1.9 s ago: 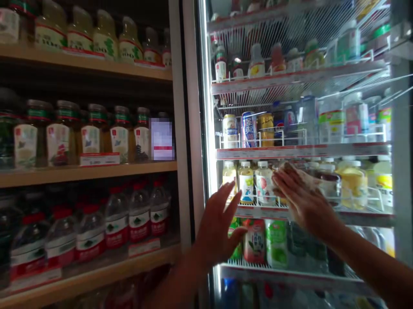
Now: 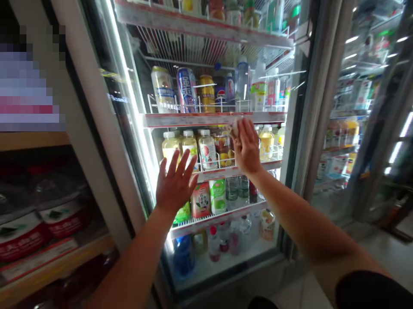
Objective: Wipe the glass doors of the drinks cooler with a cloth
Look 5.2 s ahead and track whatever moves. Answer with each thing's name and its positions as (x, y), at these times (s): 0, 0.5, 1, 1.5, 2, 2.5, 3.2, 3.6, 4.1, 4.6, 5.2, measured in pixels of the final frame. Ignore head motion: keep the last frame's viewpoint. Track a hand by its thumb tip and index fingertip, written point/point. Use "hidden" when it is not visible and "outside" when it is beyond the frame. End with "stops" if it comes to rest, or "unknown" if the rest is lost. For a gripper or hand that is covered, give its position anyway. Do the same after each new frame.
beige patterned cloth: (240, 130) (225, 118) (202, 152) (198, 136) (209, 135) (183, 113) (202, 133) (201, 124) (213, 136) (203, 147) (223, 85)
left hand: (197, 175)/(197, 156) (190, 156)/(187, 134) (204, 172)/(212, 158) (205, 147)/(208, 130) (200, 144)/(216, 130) (186, 139)/(192, 118) (190, 148)/(207, 132) (192, 141)/(206, 123) (203, 147)/(212, 125) (188, 160)/(191, 140) (178, 157)/(176, 135)
right hand: (234, 145)/(239, 127) (225, 132)/(230, 107) (234, 142)/(243, 113) (246, 146)/(251, 128) stops

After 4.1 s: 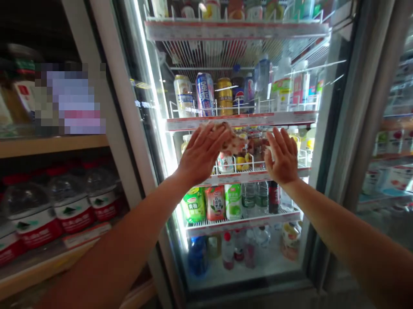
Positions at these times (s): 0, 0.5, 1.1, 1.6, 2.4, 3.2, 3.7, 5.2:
beige patterned cloth: (227, 140) (217, 151) (238, 87) (245, 108) (276, 128) (258, 150) (288, 155) (248, 171)
left hand: (217, 152)/(226, 129) (202, 164)/(204, 145) (193, 160)/(191, 140) (195, 161)/(191, 140) (195, 163)/(192, 141) (195, 162)/(192, 141) (196, 161)/(193, 140) (193, 181)/(191, 164)
right hand: (268, 152)/(270, 132) (213, 169)/(205, 148) (230, 113)/(224, 81) (255, 120)/(247, 95) (268, 145)/(271, 122) (258, 167)/(255, 149) (282, 170)/(283, 153) (245, 190)/(239, 178)

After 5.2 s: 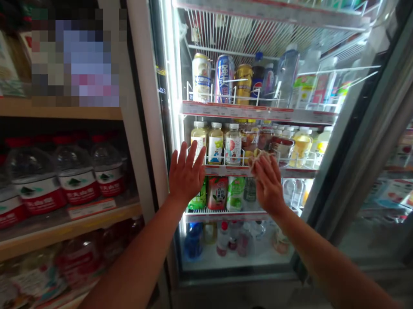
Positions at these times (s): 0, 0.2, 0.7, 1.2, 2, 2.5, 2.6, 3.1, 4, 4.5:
beige patterned cloth: (261, 164) (262, 183) (309, 180) (281, 176) (237, 183) (309, 158) (306, 159) (224, 163) (233, 173) (224, 166)
right hand: (253, 182)/(252, 169) (264, 192)/(261, 181) (297, 190)/(309, 176) (272, 188)/(280, 174) (237, 197)/(230, 184) (300, 169)/(311, 152) (297, 168)/(309, 151) (220, 178)/(227, 155) (261, 177)/(263, 163) (262, 178)/(263, 164)

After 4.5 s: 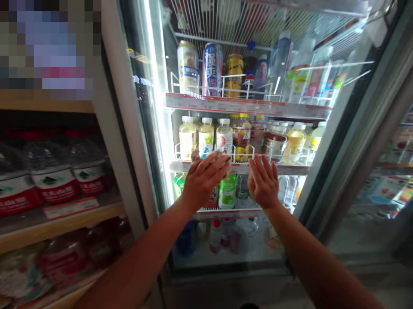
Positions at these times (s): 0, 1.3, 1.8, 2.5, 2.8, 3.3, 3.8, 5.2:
beige patterned cloth: (210, 163) (187, 172) (190, 164) (194, 158) (195, 166) (196, 158) (214, 184) (212, 169)
left hand: (217, 170)/(230, 161) (188, 184)/(204, 173) (190, 175)/(202, 163) (192, 166)/(205, 153) (193, 175)/(204, 162) (199, 172)/(210, 159) (212, 184)/(229, 177) (212, 182)/(228, 173)

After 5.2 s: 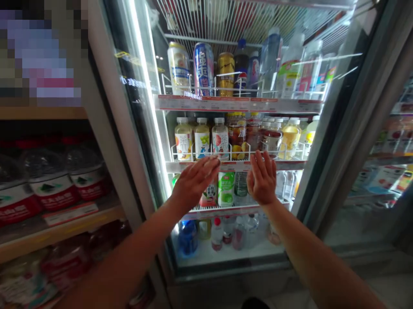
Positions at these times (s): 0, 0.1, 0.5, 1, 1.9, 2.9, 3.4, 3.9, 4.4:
beige patterned cloth: (208, 168) (199, 164) (190, 179) (203, 187) (222, 188) (236, 158) (222, 143) (241, 138) (266, 148)
left hand: (209, 181)/(223, 171) (202, 180)/(216, 169) (191, 195)/(204, 184) (200, 198)/(214, 187) (217, 205)/(214, 178) (200, 179)/(197, 162) stops
right hand: (250, 173)/(254, 157) (250, 173)/(254, 157) (251, 173)/(254, 157) (250, 173)/(253, 157) (218, 208)/(218, 189) (228, 172)/(234, 154) (217, 159)/(216, 136) (233, 159)/(237, 137) (256, 165)/(266, 147)

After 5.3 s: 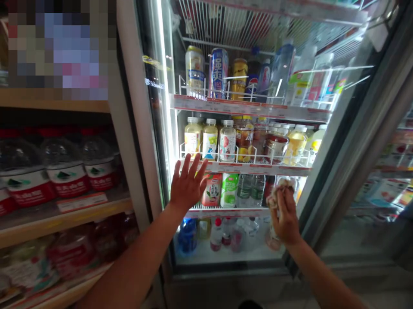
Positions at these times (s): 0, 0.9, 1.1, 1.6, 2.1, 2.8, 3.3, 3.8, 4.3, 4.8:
beige patterned cloth: (280, 196) (221, 203) (217, 201) (223, 145) (224, 134) (266, 136) (285, 148) (303, 159) (262, 198) (255, 179)
right hand: (270, 205)/(278, 192) (232, 216)/(217, 206) (230, 216)/(212, 206) (226, 161)/(218, 143) (226, 149)/(219, 127) (259, 151)/(264, 130) (276, 159)/(286, 141) (293, 166)/(305, 152) (263, 209)/(257, 200) (253, 194)/(250, 181)

